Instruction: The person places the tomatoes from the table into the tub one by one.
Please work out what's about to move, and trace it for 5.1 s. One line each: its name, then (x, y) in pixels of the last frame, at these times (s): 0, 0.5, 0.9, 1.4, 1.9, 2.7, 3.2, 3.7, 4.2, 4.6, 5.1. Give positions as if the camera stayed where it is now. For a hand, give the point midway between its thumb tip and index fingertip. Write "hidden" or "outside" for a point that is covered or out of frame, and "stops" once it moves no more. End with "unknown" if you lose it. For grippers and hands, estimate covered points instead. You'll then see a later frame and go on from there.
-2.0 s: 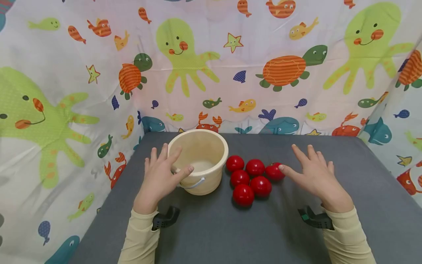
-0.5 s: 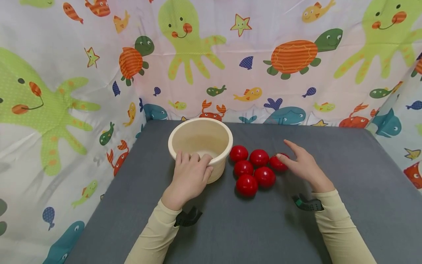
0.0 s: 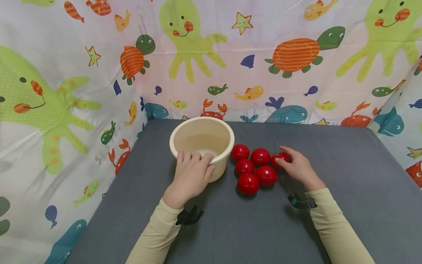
red tomato: (281, 161) (281, 161) (283, 159) (285, 138) (252, 117) (212, 129) (206, 140) (208, 143) (213, 152) stops
right hand: (278, 153) (278, 154) (281, 152) (284, 131) (250, 112) (208, 125) (202, 139) (203, 140) (204, 137) (216, 126) (262, 119)

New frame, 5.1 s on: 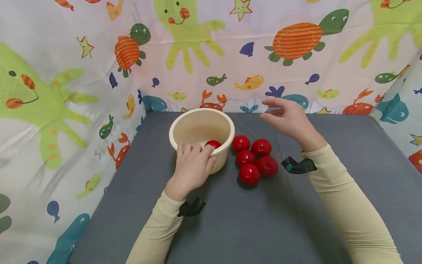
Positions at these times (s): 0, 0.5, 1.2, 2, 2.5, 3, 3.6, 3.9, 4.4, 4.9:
red tomato: (267, 166) (267, 166) (267, 166) (266, 165) (265, 165) (266, 165) (273, 155) (274, 131) (246, 108) (212, 121)
right hand: (262, 110) (283, 130) (279, 143) (264, 161) (261, 161) (262, 160) (270, 150) (270, 125) (243, 101) (208, 117)

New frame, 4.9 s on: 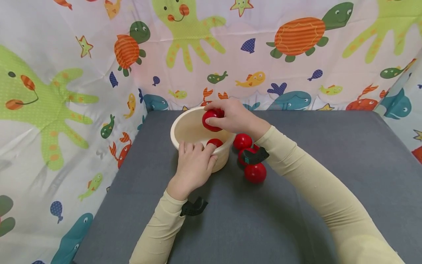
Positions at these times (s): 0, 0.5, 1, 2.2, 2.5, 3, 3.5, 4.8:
red tomato: (213, 120) (207, 131) hidden (197, 142) stops
right hand: (209, 116) (202, 129) (204, 131) (251, 107) (270, 115) (271, 130) (266, 138) (263, 141)

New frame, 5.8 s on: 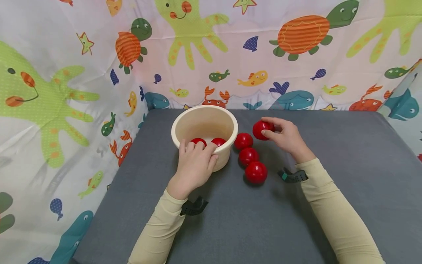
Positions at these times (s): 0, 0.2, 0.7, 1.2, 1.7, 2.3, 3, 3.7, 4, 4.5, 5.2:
red tomato: (262, 130) (258, 118) (228, 105) (207, 117) (205, 131) hidden hidden hidden hidden hidden hidden
right hand: (263, 125) (258, 114) (228, 102) (206, 114) (204, 127) (206, 127) (216, 118) (266, 116) (261, 124) (249, 134) (245, 137)

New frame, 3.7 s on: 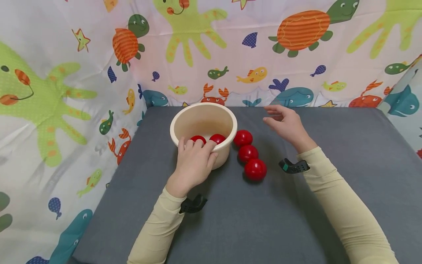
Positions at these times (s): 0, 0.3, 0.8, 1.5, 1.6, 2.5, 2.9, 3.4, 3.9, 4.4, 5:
red tomato: (243, 139) (243, 139) (243, 139) (241, 138) (241, 138) (244, 135) (250, 124) (250, 108) (227, 105) (208, 118) (207, 126)
right hand: (265, 114) (261, 122) (248, 132) (244, 134) (244, 134) (248, 130) (253, 120) (254, 103) (230, 102) (211, 114) (207, 124)

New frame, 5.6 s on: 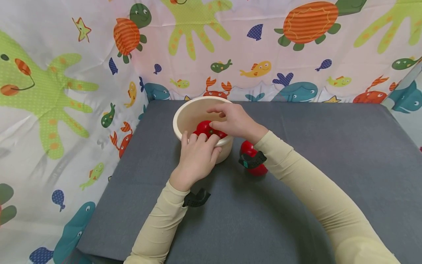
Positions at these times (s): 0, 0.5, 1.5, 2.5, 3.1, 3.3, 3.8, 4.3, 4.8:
red tomato: (258, 168) (258, 168) (258, 168) (258, 168) (258, 164) (258, 165) (261, 165) (262, 166) (266, 163)
right hand: (210, 118) (214, 115) (279, 116) (271, 149) (260, 158) (260, 158) (264, 157) (265, 157) (270, 154)

